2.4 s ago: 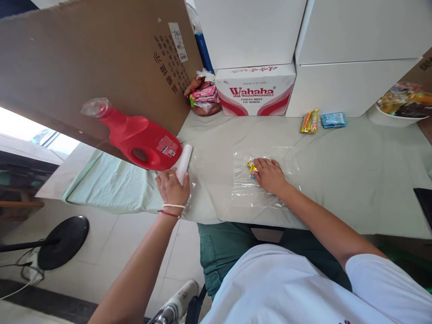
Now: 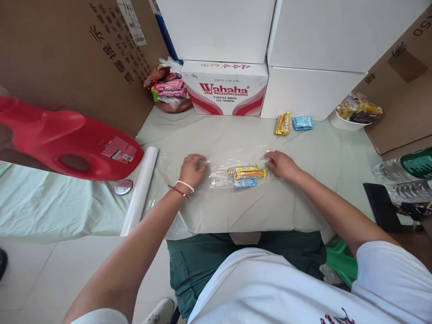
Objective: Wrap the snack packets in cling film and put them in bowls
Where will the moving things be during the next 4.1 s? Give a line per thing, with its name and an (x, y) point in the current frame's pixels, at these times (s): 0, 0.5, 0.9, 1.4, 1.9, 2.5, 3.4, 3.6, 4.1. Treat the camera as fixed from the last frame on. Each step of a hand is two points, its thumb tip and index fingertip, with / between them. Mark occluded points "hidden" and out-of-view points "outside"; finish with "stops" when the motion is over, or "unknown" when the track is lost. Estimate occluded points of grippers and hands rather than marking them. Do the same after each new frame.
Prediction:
yellow and blue snack bundle: (246, 176) (246, 176) (246, 176) (238, 176) (236, 176) (242, 178) (248, 178) (247, 177) (233, 175)
smooth cling film sheet: (238, 169) (245, 169) (242, 171) (235, 173) (240, 176) (246, 176) (254, 179) (252, 178) (234, 175)
left hand: (205, 161)/(204, 160) (243, 184)/(241, 177) (222, 172)/(218, 169) (216, 169)/(217, 167) (234, 165)/(222, 165) (237, 175)/(242, 167) (241, 185)/(249, 177) (242, 186)/(252, 176) (234, 189)/(242, 182)
right hand: (269, 162)/(266, 157) (241, 157)/(239, 147) (244, 157)/(239, 158) (246, 182)/(237, 181) (243, 184)/(236, 182) (242, 183)/(240, 186) (267, 175)/(270, 177) (262, 168)/(266, 171) (237, 171)/(235, 170)

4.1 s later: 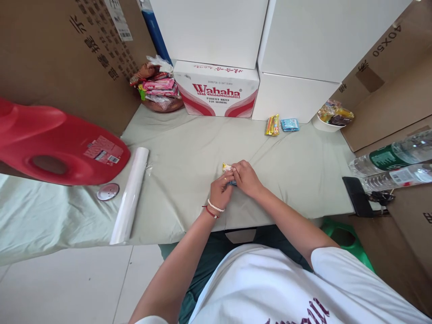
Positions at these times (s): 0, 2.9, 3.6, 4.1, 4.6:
yellow and blue snack bundle: (229, 173) (292, 134) stops
pink plastic bowl: (163, 103) (177, 129) (244, 119) (284, 140) (326, 162)
pile of assorted snack packets: (157, 84) (171, 121) (242, 122) (236, 127) (232, 130)
left hand: (230, 187)/(238, 179) (176, 148)/(174, 152) (222, 120)/(217, 127) unknown
right hand: (233, 169)/(230, 169) (299, 175)/(297, 173) (301, 173)/(297, 173) (306, 177)/(297, 164) (327, 192)/(328, 189)

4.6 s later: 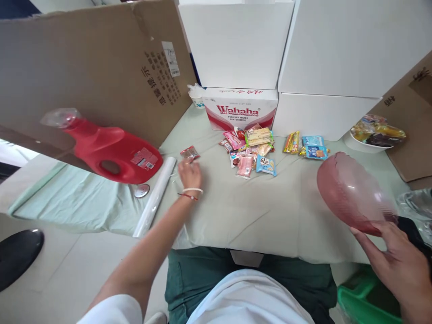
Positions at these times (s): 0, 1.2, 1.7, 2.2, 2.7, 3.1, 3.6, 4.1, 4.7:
white paper bowl: (198, 97) (198, 97) (197, 108) (194, 126) (247, 205) (243, 208) (245, 209) (244, 213) (246, 224)
wad of crumpled clear plastic: (197, 90) (197, 90) (194, 102) (190, 121) (246, 199) (242, 205) (242, 209) (240, 215) (258, 217)
left hand: (197, 162)/(197, 158) (193, 113)/(195, 112) unknown

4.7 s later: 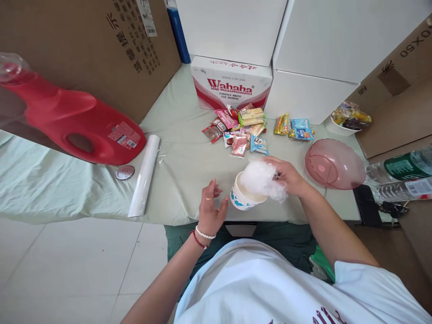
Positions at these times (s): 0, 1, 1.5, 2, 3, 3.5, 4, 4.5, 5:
yellow and blue snack bundle: (302, 134) (302, 134) (302, 134) (302, 134) (298, 138) (305, 118) (327, 162) stops
wad of crumpled clear plastic: (262, 179) (272, 114) (276, 117) stops
yellow and orange snack bundle: (281, 124) (282, 124) (282, 124) (292, 136) (317, 164) stops
flat light blue snack packet: (300, 124) (300, 124) (300, 124) (300, 124) (300, 124) (300, 124) (300, 124) (300, 124) (315, 143)
left hand: (225, 199)/(214, 180) (239, 202)/(233, 183) stops
right hand: (261, 184)/(257, 171) (269, 125)/(277, 116) (276, 129)/(283, 128) unknown

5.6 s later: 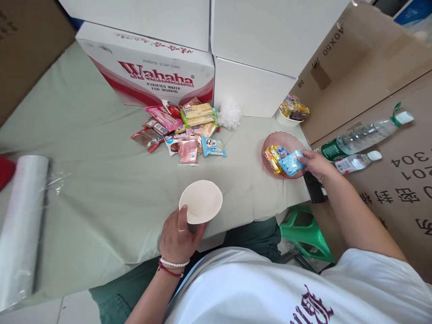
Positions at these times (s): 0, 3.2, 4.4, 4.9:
white paper bowl: (200, 202) (312, 56) hidden hidden
flat light blue snack packet: (292, 163) (264, 132) stops
crinkled clear plastic cover: hidden hidden (221, 116) (242, 180)
left hand: (202, 218)/(185, 205) (211, 222)/(210, 213) (182, 221)/(187, 215) (190, 209)/(193, 203)
right hand: (294, 157)/(294, 158) (311, 64)/(313, 61) (221, 115)/(220, 115) (247, 172)/(250, 172)

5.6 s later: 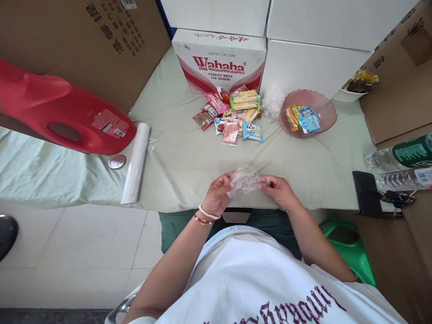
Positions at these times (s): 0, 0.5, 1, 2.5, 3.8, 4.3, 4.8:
crinkled clear plastic cover: (244, 182) (255, 186) (233, 165) (234, 174) (220, 184) stops
blue Q cake packet: (252, 131) (252, 131) (252, 131) (252, 131) (228, 169) (228, 174) (231, 173)
left hand: (236, 184)/(226, 188) (227, 179)/(240, 179) (209, 159)/(204, 153) (221, 174)/(221, 162) (219, 177)/(216, 162) (216, 177)/(212, 161) (196, 180)/(199, 169)
right hand: (257, 186)/(258, 182) (267, 173)/(269, 177) (274, 185)/(265, 180) (261, 158)/(259, 162) (225, 173)/(225, 159) (234, 182)/(222, 171) (258, 207)/(249, 201)

